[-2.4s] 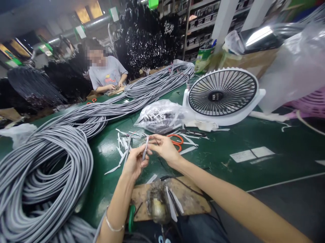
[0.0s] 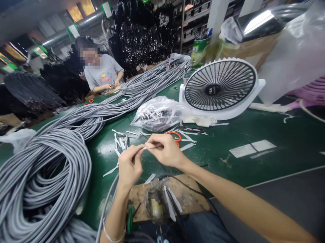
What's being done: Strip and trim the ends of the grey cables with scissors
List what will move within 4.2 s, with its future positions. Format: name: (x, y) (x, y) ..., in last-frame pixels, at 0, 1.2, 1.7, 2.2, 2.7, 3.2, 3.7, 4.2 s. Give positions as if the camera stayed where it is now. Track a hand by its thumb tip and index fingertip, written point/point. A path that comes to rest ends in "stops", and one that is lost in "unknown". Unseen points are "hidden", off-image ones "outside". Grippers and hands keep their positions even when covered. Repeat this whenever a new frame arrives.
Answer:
grey cable: (114, 184) (114, 189) (110, 201) (112, 191) (110, 195) (102, 214) (105, 209) (103, 210)
orange-handled scissors: (173, 138) (173, 138) (173, 138) (168, 140) (163, 142) (147, 145) (150, 144) (149, 150)
left hand: (144, 151)/(148, 150) (139, 146)/(143, 148) (136, 145)/(138, 142) (137, 144)/(141, 141) (132, 143)/(134, 139) (132, 142)/(134, 145) (135, 143)/(136, 141) (134, 144)/(135, 144)
right hand: (145, 144)/(151, 152) (142, 147)/(145, 154) (145, 151)/(150, 154) (146, 148)/(149, 150) (168, 140)/(165, 139) (144, 146)/(145, 140) (146, 145)/(147, 141) (142, 146)/(153, 151)

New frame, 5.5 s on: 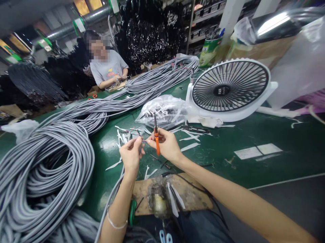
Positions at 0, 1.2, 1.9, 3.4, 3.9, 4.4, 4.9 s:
grey cable: (116, 187) (112, 183) (110, 182) (117, 192) (117, 192) (115, 207) outside
orange-handled scissors: (157, 138) (156, 142) (153, 150) (155, 151) (155, 148) stops
left hand: (142, 137)/(143, 139) (136, 142)/(135, 144) (136, 145)/(137, 148) (88, 165)/(87, 163) (84, 162)/(85, 155) (103, 236)/(106, 237) outside
right hand: (144, 141)/(153, 139) (145, 144)/(154, 143) (149, 149)/(154, 151) (166, 155)/(162, 158) (160, 170)/(155, 169) (155, 166)/(155, 170) (155, 167)/(155, 171)

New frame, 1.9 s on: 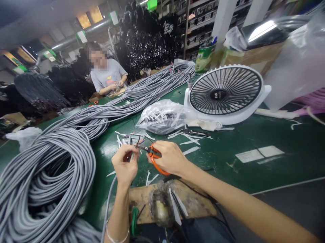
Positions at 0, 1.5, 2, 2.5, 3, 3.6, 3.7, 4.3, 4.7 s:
grey cable: (111, 189) (119, 199) (119, 199) (117, 215) outside hidden hidden hidden hidden
grey cable: hidden hidden hidden (91, 163) (91, 163) (91, 163) (91, 163) (109, 173) (151, 221)
left hand: (137, 151)/(137, 153) (90, 171)/(89, 169) (86, 168)/(87, 161) outside outside (117, 191)/(108, 182) (127, 175)/(122, 165) (107, 181)/(110, 181) outside
right hand: (150, 154)/(155, 156) (167, 160)/(164, 163) (162, 175)/(157, 174) (156, 171)/(156, 175) (156, 172)/(156, 177) (149, 164)/(148, 165) (149, 162)/(149, 162) (141, 164)/(142, 166) (138, 166)/(132, 161)

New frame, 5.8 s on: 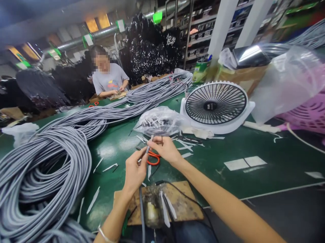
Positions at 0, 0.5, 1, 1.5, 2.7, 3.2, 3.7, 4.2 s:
grey cable: (142, 202) (139, 206) (138, 200) (137, 197) (136, 198) (139, 152) (142, 199) (140, 196)
left hand: (146, 154)/(150, 151) (143, 155)/(146, 149) (137, 153)/(137, 148) (141, 152)/(144, 152) (137, 154)/(139, 152) (137, 156)/(135, 152) (143, 151)/(145, 153) (141, 148)/(145, 151)
right hand: (145, 143)/(149, 148) (144, 143)/(146, 146) (143, 149)/(148, 161) (141, 149)/(147, 163) (144, 150)/(149, 161) (141, 150)/(146, 159) (140, 159)/(142, 165) (147, 145)/(148, 154)

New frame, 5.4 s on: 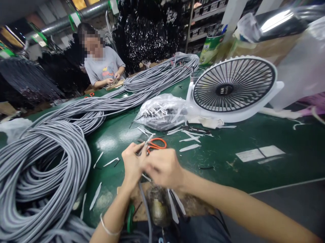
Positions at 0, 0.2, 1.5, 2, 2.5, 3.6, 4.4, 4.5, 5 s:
grey cable: (145, 202) (143, 201) (143, 202) (145, 202) (143, 199) (151, 203) (148, 202) (148, 201) (149, 199)
left hand: (145, 145)/(147, 144) (140, 142)/(143, 143) (145, 145)/(147, 155) (140, 144)/(142, 144) (149, 145)/(145, 158) (152, 147)/(153, 152) (150, 144)/(146, 155) (148, 144)/(146, 154) (149, 147)/(148, 157)
right hand: (143, 159)/(145, 166) (146, 150)/(147, 158) (148, 141)/(154, 154) (143, 146)/(143, 144) (151, 134)/(150, 138) (154, 141)/(159, 134) (153, 140)/(148, 128) (153, 142)/(148, 130) (159, 131)/(156, 119)

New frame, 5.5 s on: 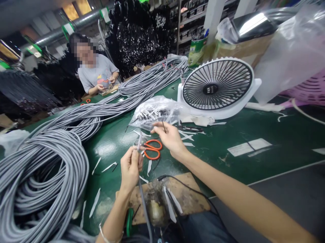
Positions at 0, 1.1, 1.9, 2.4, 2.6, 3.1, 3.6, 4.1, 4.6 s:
left hand: (139, 150)/(144, 152) (142, 152)/(140, 145) (141, 149)/(137, 143) (146, 151)/(144, 152) (151, 155)/(144, 161) (139, 149)/(138, 150) (128, 146)/(129, 152) (141, 151)/(141, 161) (134, 147)/(139, 143)
right hand: (150, 129)/(151, 128) (140, 150)/(143, 149) (145, 139)/(147, 142) (144, 140)/(143, 143) (140, 152)/(137, 155) (142, 154)/(138, 157) (144, 142)/(140, 144) (139, 146)/(138, 147) (141, 148)/(145, 159)

